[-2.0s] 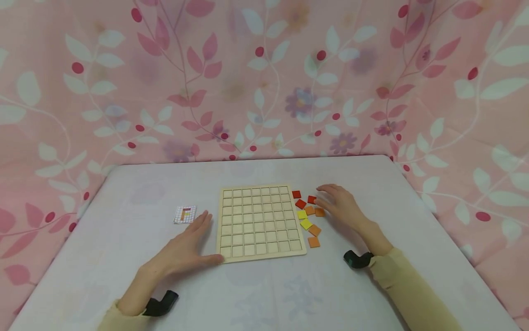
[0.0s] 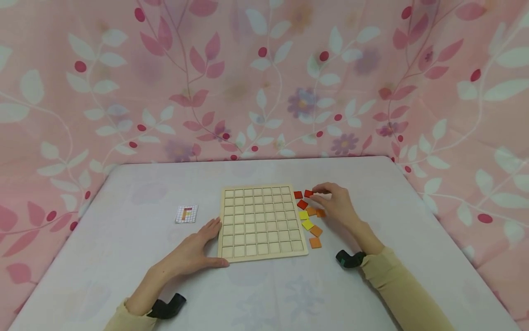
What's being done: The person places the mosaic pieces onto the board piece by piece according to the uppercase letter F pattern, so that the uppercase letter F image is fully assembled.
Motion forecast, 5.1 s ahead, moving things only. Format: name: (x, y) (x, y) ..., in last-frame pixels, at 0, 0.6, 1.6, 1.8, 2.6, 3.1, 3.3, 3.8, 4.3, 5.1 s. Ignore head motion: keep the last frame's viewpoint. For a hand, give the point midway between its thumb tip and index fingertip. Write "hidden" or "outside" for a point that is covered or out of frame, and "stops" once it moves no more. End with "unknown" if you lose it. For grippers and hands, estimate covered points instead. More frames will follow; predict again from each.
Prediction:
red square mosaic tile: (308, 193) (284, 191) (267, 196) stops
right hand: (310, 195) (285, 191) (267, 195) (267, 196) (268, 197) (268, 198) (268, 198) (273, 189) (294, 187) (304, 198)

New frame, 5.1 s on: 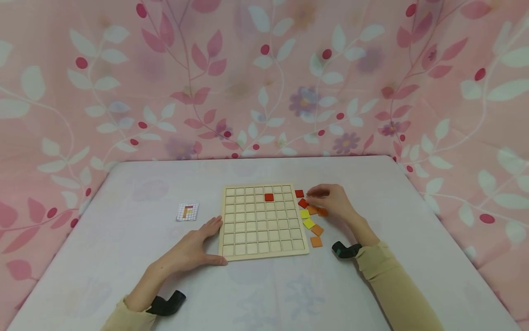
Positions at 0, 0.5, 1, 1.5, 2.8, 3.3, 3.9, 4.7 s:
red square mosaic tile: (303, 203) (303, 203) (304, 200) (304, 199) (304, 199) (304, 197) (286, 195) (263, 196)
right hand: (305, 197) (303, 203) (305, 200) (306, 199) (306, 199) (306, 197) (288, 194) (264, 196)

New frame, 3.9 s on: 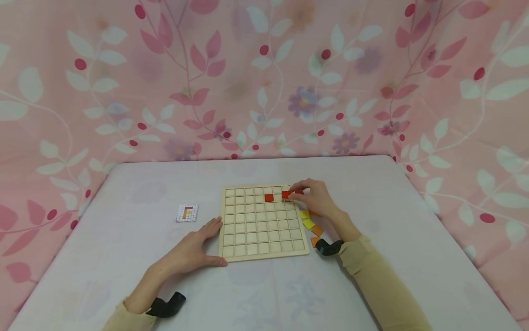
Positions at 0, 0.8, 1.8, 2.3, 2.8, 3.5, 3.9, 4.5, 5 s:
red square mosaic tile: (286, 195) (263, 197) stops
right hand: (287, 195) (264, 196) (259, 198) (260, 198) (260, 197) (283, 181) (299, 185) (303, 191) (301, 193)

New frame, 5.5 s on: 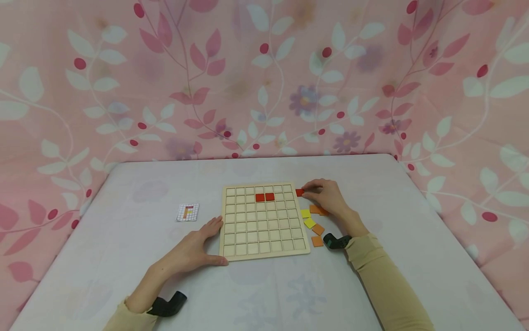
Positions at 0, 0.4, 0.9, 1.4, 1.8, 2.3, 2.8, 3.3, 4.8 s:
red square mosaic tile: (300, 192) (301, 192) (301, 191) (289, 189) (272, 191) (260, 194) (252, 195) (249, 197) (249, 198)
right hand: (301, 193) (303, 193) (302, 190) (291, 189) (274, 190) (261, 192) (252, 194) (250, 196) (250, 198)

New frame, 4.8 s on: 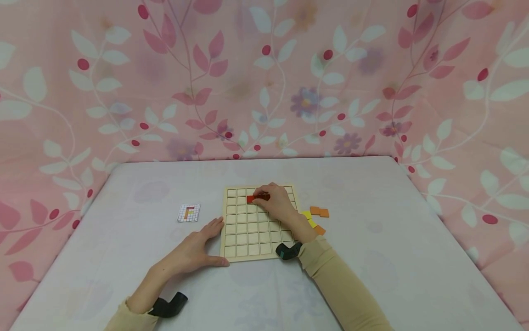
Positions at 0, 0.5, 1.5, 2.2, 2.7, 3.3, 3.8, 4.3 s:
orange square mosaic tile: (324, 212) (324, 212) (324, 212) (324, 212) (323, 212) (322, 211) (323, 209) (299, 201)
right hand: (251, 199) (263, 188) (323, 198) (324, 210) (324, 212) (325, 211) (324, 208) (301, 201)

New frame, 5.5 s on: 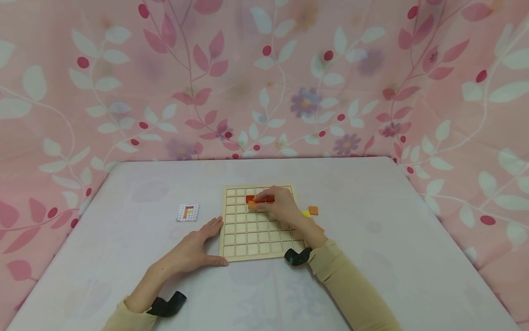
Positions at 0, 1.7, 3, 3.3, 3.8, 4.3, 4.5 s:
right hand: (252, 205) (251, 208) (302, 197) (316, 202) (316, 210) stops

